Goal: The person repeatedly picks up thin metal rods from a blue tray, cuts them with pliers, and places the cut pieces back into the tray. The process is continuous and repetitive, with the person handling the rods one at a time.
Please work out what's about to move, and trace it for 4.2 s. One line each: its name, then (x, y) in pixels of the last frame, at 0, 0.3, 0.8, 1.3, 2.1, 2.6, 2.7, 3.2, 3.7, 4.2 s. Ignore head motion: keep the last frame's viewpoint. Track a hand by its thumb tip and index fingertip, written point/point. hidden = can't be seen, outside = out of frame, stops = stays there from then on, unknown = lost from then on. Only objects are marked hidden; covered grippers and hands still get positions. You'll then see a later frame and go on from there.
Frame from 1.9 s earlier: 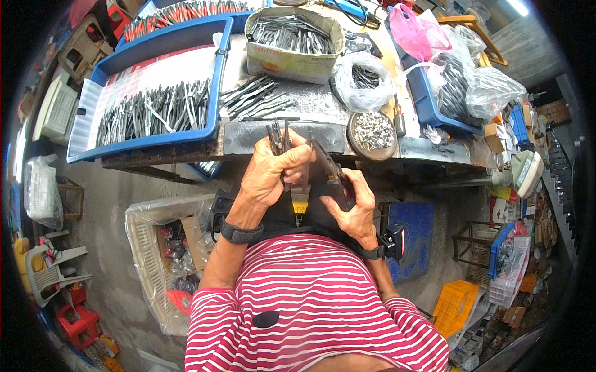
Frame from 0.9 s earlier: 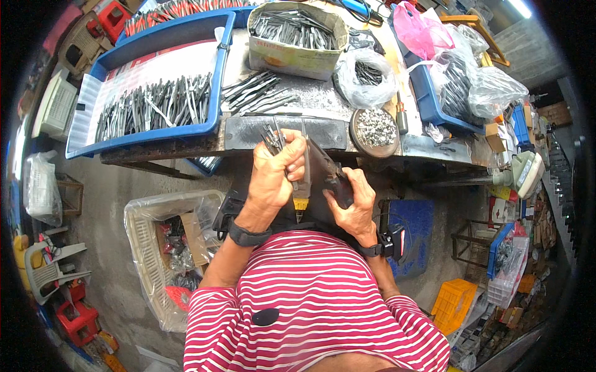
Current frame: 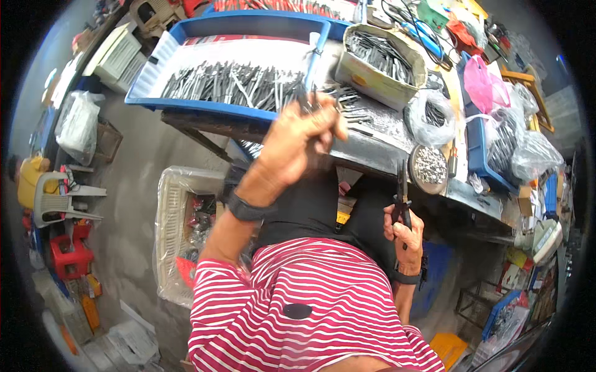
black-handled needle-nose pliers: (401, 200) (396, 198) (393, 202) (390, 203) (382, 201) (394, 194) (396, 191) (392, 192) (387, 196) (387, 204)
bunch of thin metal rods: (307, 100) (194, 42) (168, 73) (167, 74) hidden hidden hidden hidden hidden hidden
bunch of thin metal rods: hidden hidden hidden hidden (359, 121) (377, 119) (381, 130) (379, 158) (381, 169) (381, 167)
left hand: (329, 107)/(335, 112) (209, 34)/(216, 36) (170, 72)/(168, 71) (169, 65)/(164, 61) (346, 119)/(353, 115) (370, 124)/(371, 117) (377, 135)/(375, 132) (376, 152)/(377, 147) (381, 159)/(378, 156) (377, 167)/(384, 158)
right hand: (397, 223)/(389, 210) (393, 223)/(384, 211) (388, 224)/(382, 215) (384, 227)/(380, 217) (372, 224)/(375, 212) (376, 212)/(389, 194) (378, 210)/(395, 191) (382, 206)/(405, 189) (373, 215)/(390, 197) (387, 230)/(373, 217)

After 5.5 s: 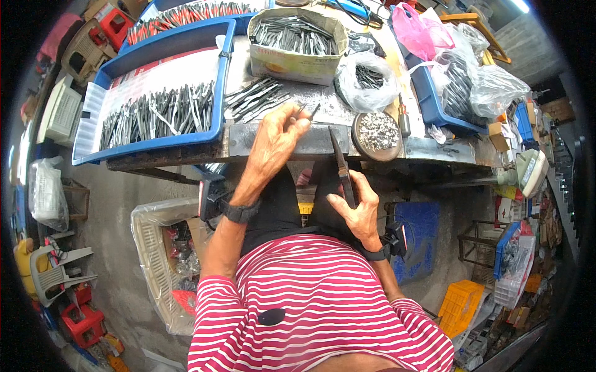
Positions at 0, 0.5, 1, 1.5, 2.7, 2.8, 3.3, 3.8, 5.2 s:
black-handled needle-nose pliers: (344, 172) (341, 173) (340, 181) (344, 179) (335, 184) (335, 184) (346, 170) (342, 173) (339, 181)
bunch of thin metal rods: (307, 115) (305, 146) (316, 143) (323, 142) (277, 98) (278, 98) (295, 113) (302, 138) (276, 88)
left hand: (308, 122)/(303, 125) (308, 139)/(309, 137) (318, 143)/(314, 139) (319, 144)/(325, 130) (275, 108)/(275, 97) (273, 107)/(274, 98) (304, 122)/(304, 112) (310, 137)/(313, 135) (271, 93)/(271, 89)
right hand: (328, 195)/(343, 172) (334, 190)/(352, 168) (327, 207)/(334, 190) (352, 206)/(333, 196) (331, 207)/(327, 196) (331, 207)/(327, 196) (332, 195)/(345, 174) (336, 188)/(355, 166) (334, 204)/(331, 194)

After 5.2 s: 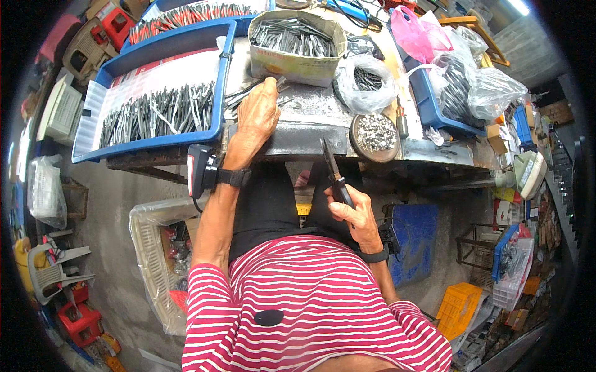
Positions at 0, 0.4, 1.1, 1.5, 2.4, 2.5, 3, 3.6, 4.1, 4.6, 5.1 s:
bunch of thin metal rods: (276, 89) (279, 99) (296, 132) (296, 138) (331, 165) (326, 152) (263, 90) (270, 98) (282, 103) (295, 136) (297, 138)
left hand: (270, 94)/(270, 90) (273, 107)/(274, 103) (310, 134)/(314, 132) (308, 139)/(309, 140) (312, 162)/(331, 146) (311, 154)/(325, 136) (259, 94)/(251, 89) (261, 108)/(263, 98) (283, 106)/(284, 92) (310, 135)/(312, 134) (314, 140)/(313, 140)
right hand: (332, 205)/(329, 195) (328, 207)/(328, 196) (332, 196)/(349, 172) (336, 190)/(353, 169) (350, 214)/(338, 203) (347, 209)/(335, 198) (334, 204)/(332, 193) (330, 207)/(329, 197) (329, 201)/(334, 187) (332, 192)/(348, 170) (326, 198)/(340, 177)

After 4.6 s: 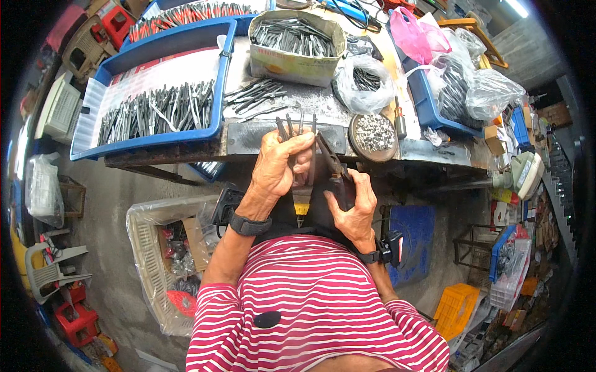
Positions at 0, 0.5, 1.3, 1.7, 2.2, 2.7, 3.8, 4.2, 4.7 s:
bunch of thin metal rods: (294, 135) (296, 137) (302, 114) (270, 97) (277, 94) (293, 126) (294, 138) (323, 162) (300, 124)
left hand: (309, 134)/(311, 133) (313, 139)/(312, 139) (292, 123)/(299, 110) (270, 104)/(264, 96) (268, 104)/(270, 93) (309, 125)/(311, 121) (309, 139)/(308, 134) (319, 154)/(320, 135) (304, 125)/(301, 116)
right hand: (330, 192)/(347, 169) (325, 197)/(339, 176) (345, 202)/(329, 193) (332, 206)/(324, 196) (330, 204)/(326, 193) (327, 195)/(344, 170) (331, 190)/(347, 168) (338, 212)/(331, 196) (357, 205)/(336, 196)

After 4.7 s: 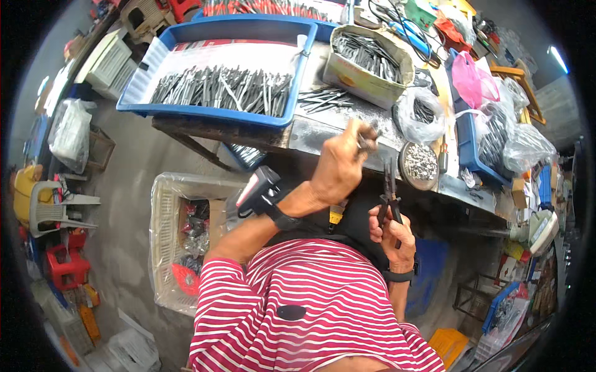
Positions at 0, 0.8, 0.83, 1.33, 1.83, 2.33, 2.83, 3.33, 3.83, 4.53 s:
black-handled needle-nose pliers: (389, 199) (384, 199) (384, 199) (381, 202) (380, 201) (376, 202) (375, 200) (386, 187) (385, 185) (380, 189)
bunch of thin metal rods: (367, 138) (151, 68) (151, 69) (155, 86) hidden hidden hidden hidden hidden hidden
bunch of thin metal rods: hidden hidden hidden hidden hidden hidden hidden (362, 115) (370, 143) (364, 161)
left hand: (371, 139)/(370, 131) (156, 71)/(155, 71) (156, 73)/(154, 73) (156, 78)/(154, 80) (267, 64)/(273, 53) (319, 105)/(322, 98) (329, 112)/(331, 104) (348, 119)/(350, 116) (368, 140)/(374, 143) (363, 151)/(364, 151)
right hand: (395, 223)/(376, 212) (390, 221)/(373, 211) (390, 221)/(372, 211) (383, 225)/(368, 214) (379, 224)/(367, 213) (371, 223)/(364, 212) (369, 222)/(364, 211) (373, 211)/(377, 197) (372, 206)/(392, 188) (372, 205)/(394, 187)

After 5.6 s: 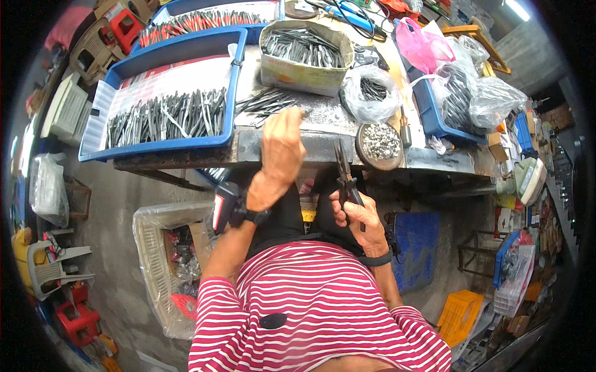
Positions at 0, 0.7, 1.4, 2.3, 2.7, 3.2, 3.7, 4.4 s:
bunch of thin metal rods: (300, 116) (305, 109) (307, 146) (314, 131) (282, 98) (289, 98) (299, 135) (301, 147)
left hand: (293, 124)/(299, 115) (302, 112)/(303, 106) (318, 142)/(317, 142) (311, 134)/(314, 128) (278, 104)/(277, 99) (277, 106)/(284, 92) (316, 135)/(319, 135) (317, 145)/(316, 146)
right hand: (348, 204)/(335, 196) (336, 202)/(341, 187) (338, 194)/(356, 174) (351, 207)/(338, 200) (342, 209)/(337, 202) (338, 211)/(337, 199) (338, 196)/(357, 174) (331, 205)/(345, 183)

